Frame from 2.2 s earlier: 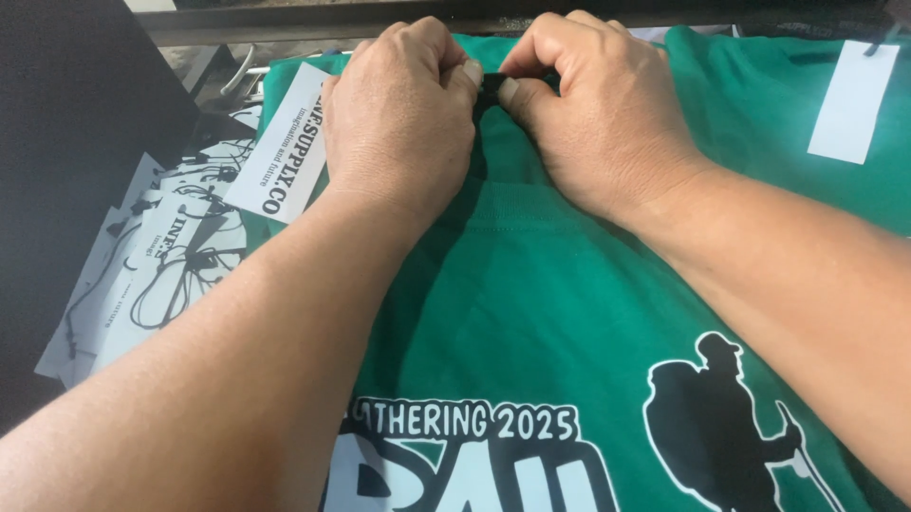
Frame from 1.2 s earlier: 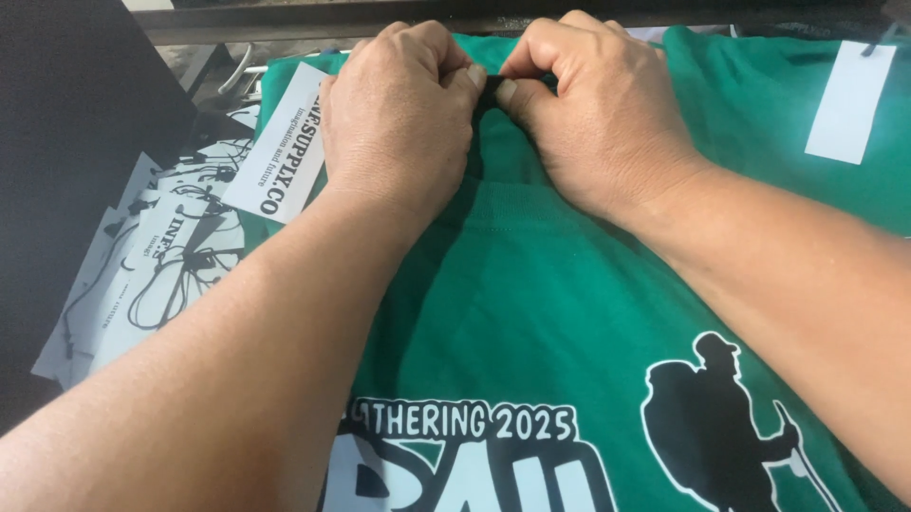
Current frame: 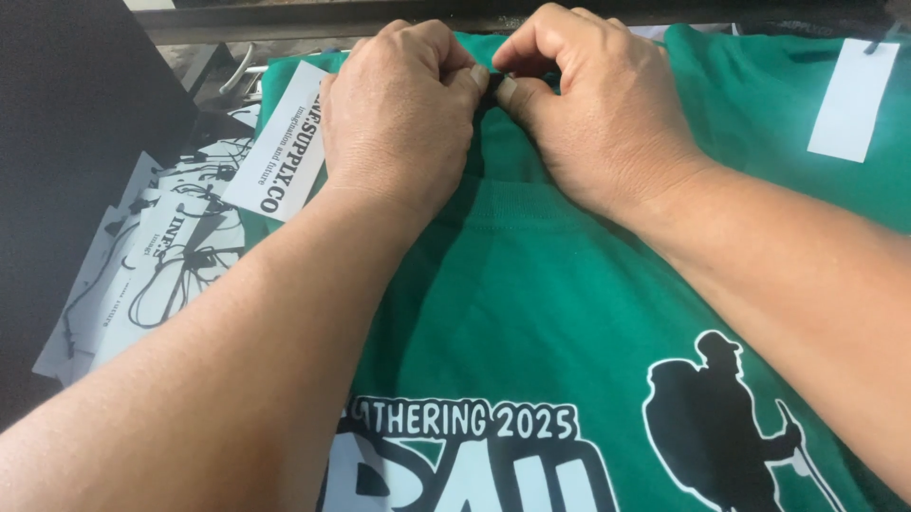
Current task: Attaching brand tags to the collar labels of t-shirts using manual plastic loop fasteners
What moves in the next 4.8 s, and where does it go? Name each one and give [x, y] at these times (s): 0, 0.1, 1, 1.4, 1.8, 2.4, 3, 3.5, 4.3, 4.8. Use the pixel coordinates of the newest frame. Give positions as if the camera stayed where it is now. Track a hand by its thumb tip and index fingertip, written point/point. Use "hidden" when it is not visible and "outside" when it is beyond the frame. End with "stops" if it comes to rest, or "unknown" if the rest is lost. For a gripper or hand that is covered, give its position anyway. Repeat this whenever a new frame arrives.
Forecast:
left hand: [475, 75]/[464, 92] [474, 72]/[463, 88] [478, 74]/[462, 90] [480, 74]/[462, 90] [471, 71]/[455, 84] [473, 73]/[457, 84] [474, 71]/[460, 83] [467, 65]/[454, 76] [475, 71]/[460, 87] [469, 43]/[451, 58]
right hand: [502, 87]/[500, 72] [500, 87]/[497, 81] [494, 88]/[508, 87] [496, 90]/[509, 89] [498, 90]/[512, 88] [501, 86]/[516, 88] [499, 87]/[510, 86] [503, 86]/[509, 71] [495, 87]/[509, 85] [499, 80]/[502, 39]

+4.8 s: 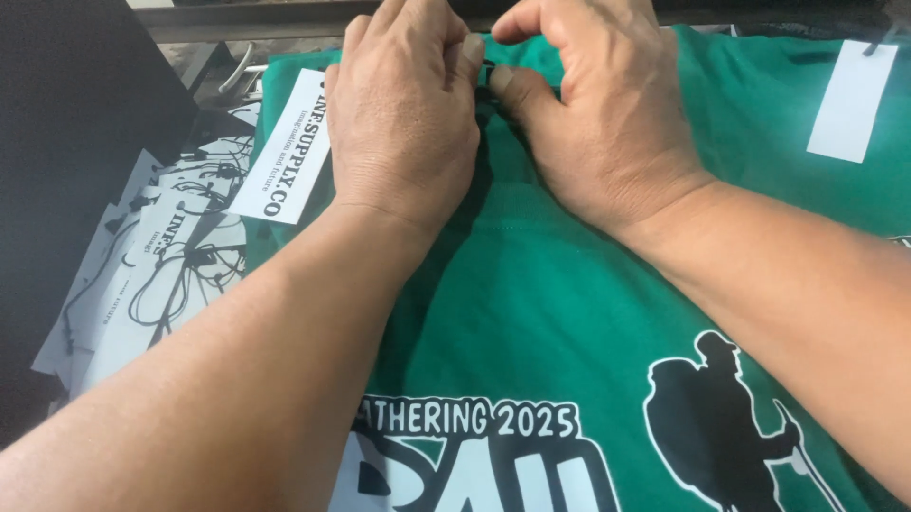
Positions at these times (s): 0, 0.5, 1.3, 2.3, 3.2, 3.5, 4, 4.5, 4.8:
left hand: [470, 43]/[453, 58] [474, 39]/[457, 65] [494, 63]/[477, 74] [502, 56]/[484, 83] [449, 47]/[440, 67] [455, 50]/[444, 62] [455, 52]/[451, 82] [462, 57]/[457, 87] [457, 59]/[443, 100]
right hand: [500, 80]/[503, 39] [501, 73]/[514, 61] [510, 55]/[520, 61] [505, 54]/[516, 56] [537, 88]/[530, 79] [516, 82]/[524, 88] [518, 79]/[526, 91] stops

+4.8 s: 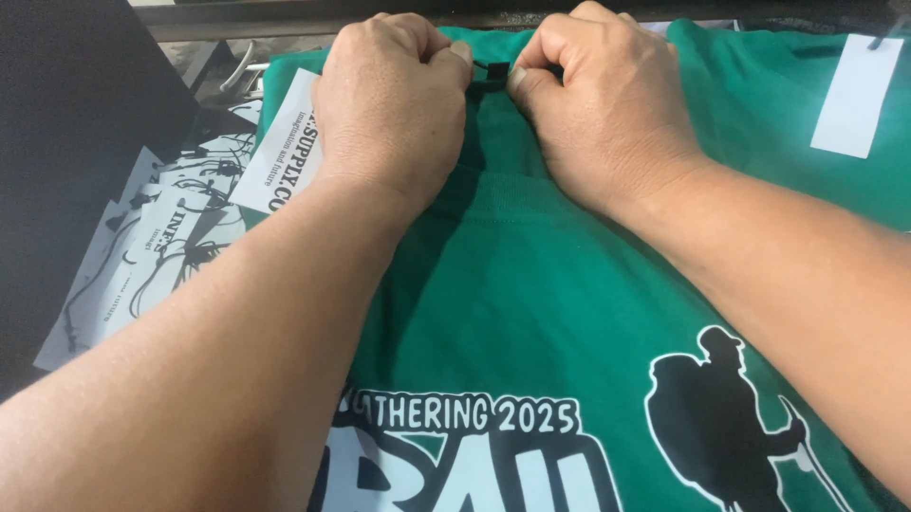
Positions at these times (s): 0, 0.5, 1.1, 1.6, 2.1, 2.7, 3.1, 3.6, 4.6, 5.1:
left hand: [458, 53]/[444, 95] [449, 65]/[443, 98] [450, 69]/[441, 102] [448, 70]/[436, 106] [444, 65]/[418, 104] [457, 72]/[456, 100] [455, 64]/[446, 97] [460, 53]/[454, 78] [457, 66]/[454, 80] [469, 66]/[461, 82]

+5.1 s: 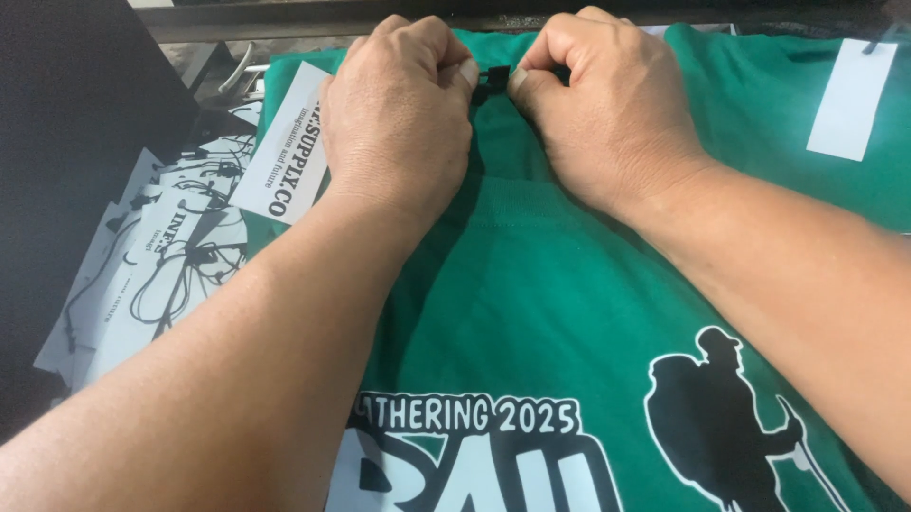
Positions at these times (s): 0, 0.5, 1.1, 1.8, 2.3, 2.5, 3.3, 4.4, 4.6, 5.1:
left hand: [469, 69]/[460, 84] [471, 72]/[462, 85] [460, 71]/[454, 87] [475, 74]/[471, 90] [455, 73]/[454, 84] [459, 73]/[454, 87] [461, 73]/[455, 89] [475, 70]/[466, 88] [461, 44]/[453, 83] [462, 69]/[459, 82]

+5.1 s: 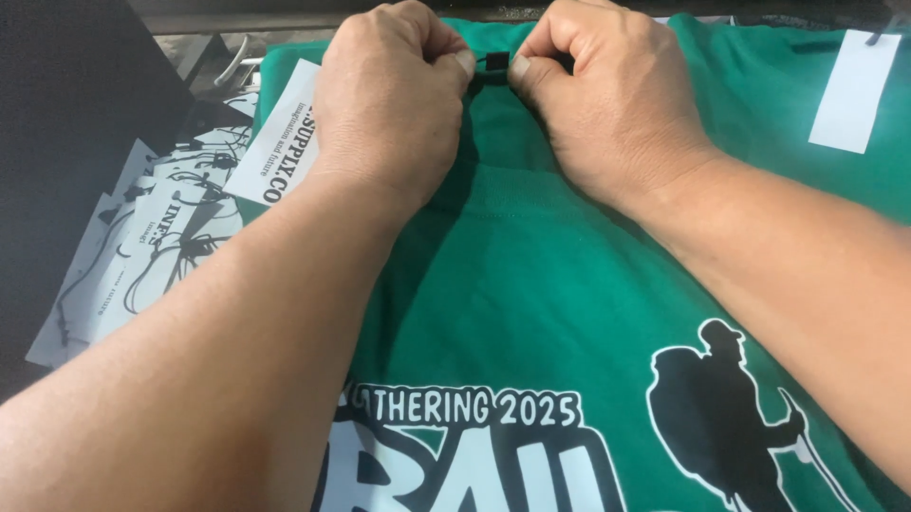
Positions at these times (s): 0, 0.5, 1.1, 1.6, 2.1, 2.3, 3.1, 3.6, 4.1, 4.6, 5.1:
white brand tag with black loop cord: [280, 137] [280, 129] [282, 125] [283, 129] [285, 130] [284, 132] [282, 31] [297, 57] [313, 85] [316, 86] [348, 89]
left hand: [462, 58]/[458, 72] [467, 53]/[458, 77] [476, 49]/[465, 82] [483, 56]/[473, 80] [486, 63]/[480, 77] [483, 65]/[477, 80] [389, 44]/[434, 12] [391, 0]/[409, 4] [554, 108]/[508, 46] [555, 108]/[506, 34] [548, 114]/[491, 35]
right hand: [521, 64]/[527, 83] [519, 63]/[526, 81] [518, 72]/[527, 80] [513, 73]/[528, 80] [516, 61]/[522, 74] [516, 61]/[529, 66] outside/[638, 2] [647, 34]/[637, 60] [634, 35]/[634, 64] [638, 26]/[664, 8] [564, 87]/[563, 88]

